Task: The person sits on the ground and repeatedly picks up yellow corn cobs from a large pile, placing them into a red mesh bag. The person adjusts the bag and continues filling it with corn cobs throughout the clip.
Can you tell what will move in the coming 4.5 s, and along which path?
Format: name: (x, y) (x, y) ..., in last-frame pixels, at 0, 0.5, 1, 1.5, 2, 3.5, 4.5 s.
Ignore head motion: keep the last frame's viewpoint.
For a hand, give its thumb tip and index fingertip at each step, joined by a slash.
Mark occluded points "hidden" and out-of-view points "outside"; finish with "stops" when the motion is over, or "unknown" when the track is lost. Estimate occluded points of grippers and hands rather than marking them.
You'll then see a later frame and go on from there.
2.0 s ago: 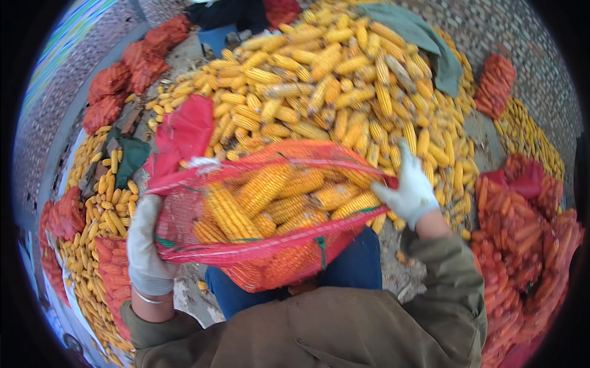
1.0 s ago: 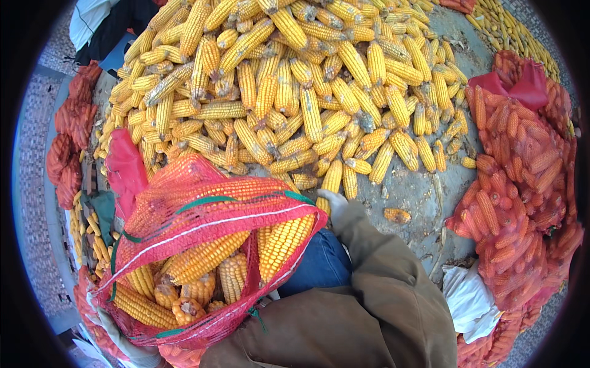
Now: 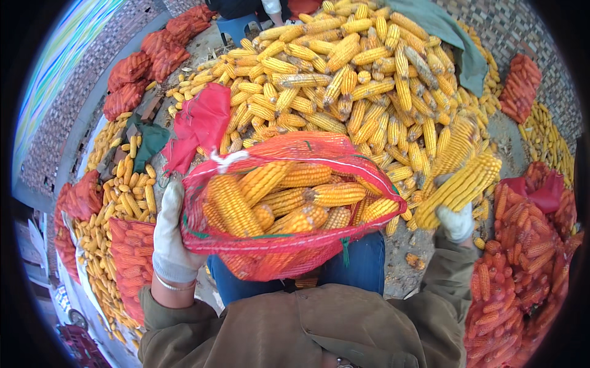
red mesh bag: (288, 207) (218, 219) (208, 244) (269, 220) (282, 233) (234, 225) (260, 227)
pair of yellow corn cobs: (458, 179) (212, 194) (212, 214) (212, 214) (280, 197) hidden hidden
pair of short corn cobs: hidden hidden hidden hidden hidden (382, 221) (381, 191)
left hand: (170, 186)/(202, 170) (117, 186)/(129, 177) (114, 222)/(130, 202) (145, 218)/(127, 179) (295, 250)/(289, 196) (155, 242)/(150, 228) (176, 245)/(175, 228)
right hand: (436, 212)/(438, 181) (262, 228)/(250, 166) (384, 143)/(373, 149) (412, 142)/(404, 135) (377, 205)/(366, 177) (376, 234)/(390, 225) (370, 193)/(381, 197)

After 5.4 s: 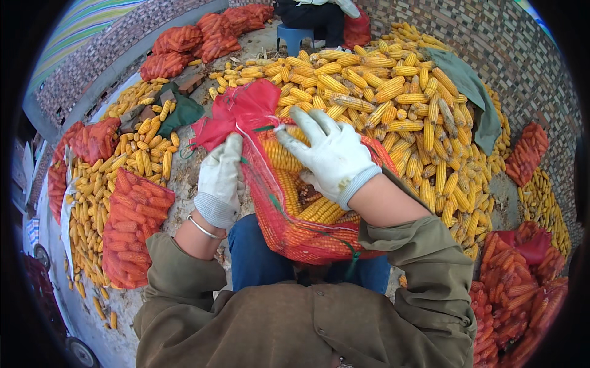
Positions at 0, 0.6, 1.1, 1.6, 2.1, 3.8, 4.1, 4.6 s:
red mesh bag: (309, 198) (306, 193) (329, 182) (315, 192) (334, 188) (342, 185) (344, 193) (344, 193)
pair of short corn cobs: (288, 152) (295, 153) (316, 164) (316, 164) (316, 164) hidden hidden hidden
left hand: (225, 134)/(238, 141) (214, 106)/(204, 90) (299, 94)/(287, 102) (265, 85)/(263, 95) (274, 84)/(270, 94) (206, 5)/outside (287, 169)/(272, 114) (330, 213)/(313, 170)
right hand: (304, 177)/(288, 144) (336, 156)/(335, 121) (380, 113)/(387, 105) (372, 181)/(386, 145) (477, 126)/(453, 131) (439, 158)/(429, 158) (463, 214)/(455, 206) (401, 245)/(414, 252)

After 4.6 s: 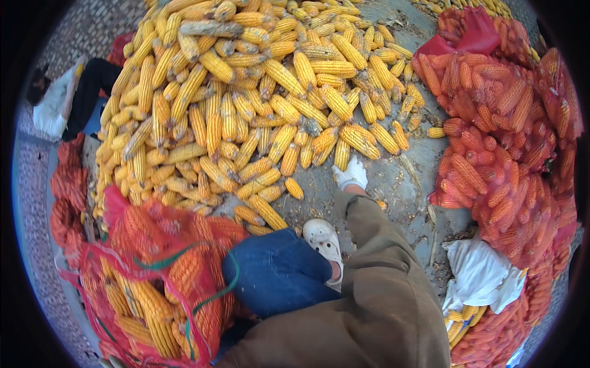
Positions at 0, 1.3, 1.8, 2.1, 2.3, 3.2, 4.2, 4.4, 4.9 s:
red mesh bag: (157, 281) (157, 281) (144, 315) (141, 322) (157, 286) (170, 240) (161, 302) (155, 322) (167, 285)
pair of yellow corn cobs: (347, 152) (353, 124) (154, 294) (149, 339) (149, 327) stops
pair of orange-yellow corn cobs: hidden hidden hidden hidden hidden (346, 136) (96, 302) (144, 337) (126, 340)
left hand: (149, 353)/(115, 334) (179, 367)/(116, 339) outside outside (158, 359)/(148, 353) (165, 310)/(155, 308) outside outside (104, 309)/(105, 295)
right hand: (334, 170)/(356, 158) (355, 136)/(355, 116) (168, 339)/(147, 305) (147, 362)/(121, 358) (328, 176)/(339, 164) (341, 153)/(356, 135) outside/(98, 296) (182, 356)/(156, 324) (161, 365)/(121, 330)

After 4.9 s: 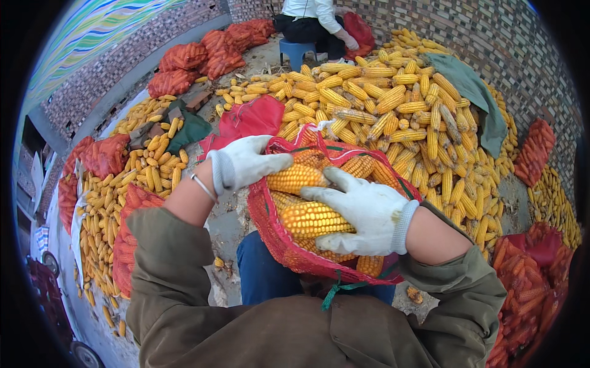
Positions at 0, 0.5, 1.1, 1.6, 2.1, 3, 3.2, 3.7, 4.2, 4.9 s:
red mesh bag: (323, 207) (313, 194) (318, 198) (304, 189) (331, 203) (357, 201) (370, 193) (393, 180) (357, 198) (321, 197)
pair of orange-yellow corn cobs: (307, 200) (345, 183) (372, 224) (385, 220) (402, 202) (380, 189) hidden hidden hidden hidden
pair of yellow corn cobs: hidden hidden hidden hidden hidden hidden (454, 221) (461, 195) (431, 235) (312, 171)
left hand: (288, 159)/(285, 153) (240, 116)/(247, 119) (234, 123)/(242, 121) (375, 234)/(392, 200) (382, 222)/(402, 187) (368, 195)/(382, 169) (362, 194)/(374, 165) (369, 203)/(378, 167) (375, 197)/(383, 164) (285, 113)/(276, 106)
right hand: (322, 245)/(307, 190) (359, 208)/(349, 158) (383, 245)/(394, 175) (398, 227)/(405, 181) (431, 198)/(428, 198) (433, 228)/(429, 210) (437, 222)/(455, 223) (454, 195)/(461, 200) (439, 225)/(436, 222) (331, 208)/(325, 162)

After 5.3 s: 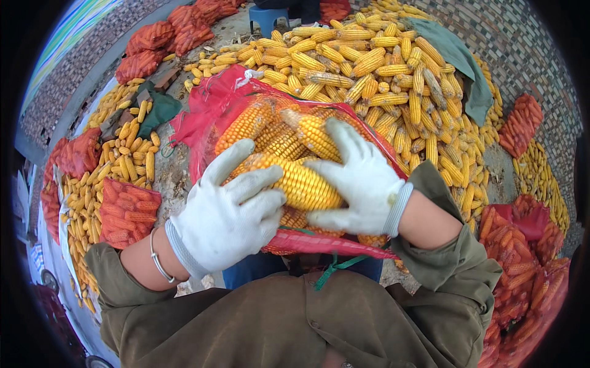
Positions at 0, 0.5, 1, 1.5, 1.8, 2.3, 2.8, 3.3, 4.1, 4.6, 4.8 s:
red mesh bag: (295, 170) (328, 179) (318, 174) (326, 176) (341, 172) (314, 192) (339, 178) (318, 162) (324, 160) (323, 176) (318, 189)
pair of yellow corn cobs: (302, 164) (325, 177) hidden hidden hidden hidden hidden hidden hidden hidden hidden
pair of yellow corn cobs: hidden hidden (395, 206) (401, 201) (465, 164) (316, 212) (337, 188) stops
pair of yellow corn cobs: hidden hidden hidden hidden hidden hidden hidden (394, 206) (405, 162) (462, 163) (426, 143)
left hand: (273, 249)/(284, 213) (229, 246)/(225, 213) (275, 175)/(309, 116) (290, 176)/(320, 122) (316, 185)/(335, 134) (285, 289)/(291, 280) (304, 252)/(294, 228) (279, 211)/(256, 176) (299, 204)/(274, 179) (314, 280)/(303, 263) (305, 286)/(308, 282)
right hand: (315, 218)/(312, 167) (458, 174)/(451, 170) (399, 197)/(407, 217) (414, 198)/(407, 197) (477, 175)/(460, 153) (353, 244)/(338, 175) (409, 210)/(404, 197) (394, 200)/(397, 206) (392, 168)/(404, 171) (454, 180)/(450, 167) (433, 204)/(426, 157)

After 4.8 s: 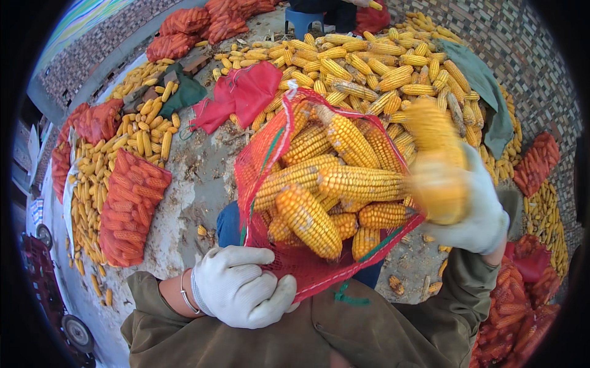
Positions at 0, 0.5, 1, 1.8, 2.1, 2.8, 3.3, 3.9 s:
red mesh bag: (318, 193) (295, 188) (327, 186) (328, 178) (328, 174) (345, 171) (341, 190) (360, 218)
pair of yellow corn cobs: (436, 164) (282, 190) (290, 215) hidden hidden hidden hidden hidden
pair of long yellow corn cobs: hidden hidden hidden (440, 231) (428, 233) (429, 189) (447, 240) (428, 244)
left hand: (288, 286)/(291, 282) (283, 276)/(279, 271) (291, 267)/(284, 252) (282, 205)/(274, 188) (289, 207)/(280, 191) (308, 213)/(304, 194) (272, 221)/(291, 193) (304, 257)/(336, 246)
right hand: (433, 228)/(434, 178) (286, 222)/(283, 157) (320, 243)/(319, 210) (426, 229)/(432, 242) (424, 226)/(422, 231) (415, 197)/(422, 194) (454, 267)/(447, 232) (428, 253)/(419, 233)

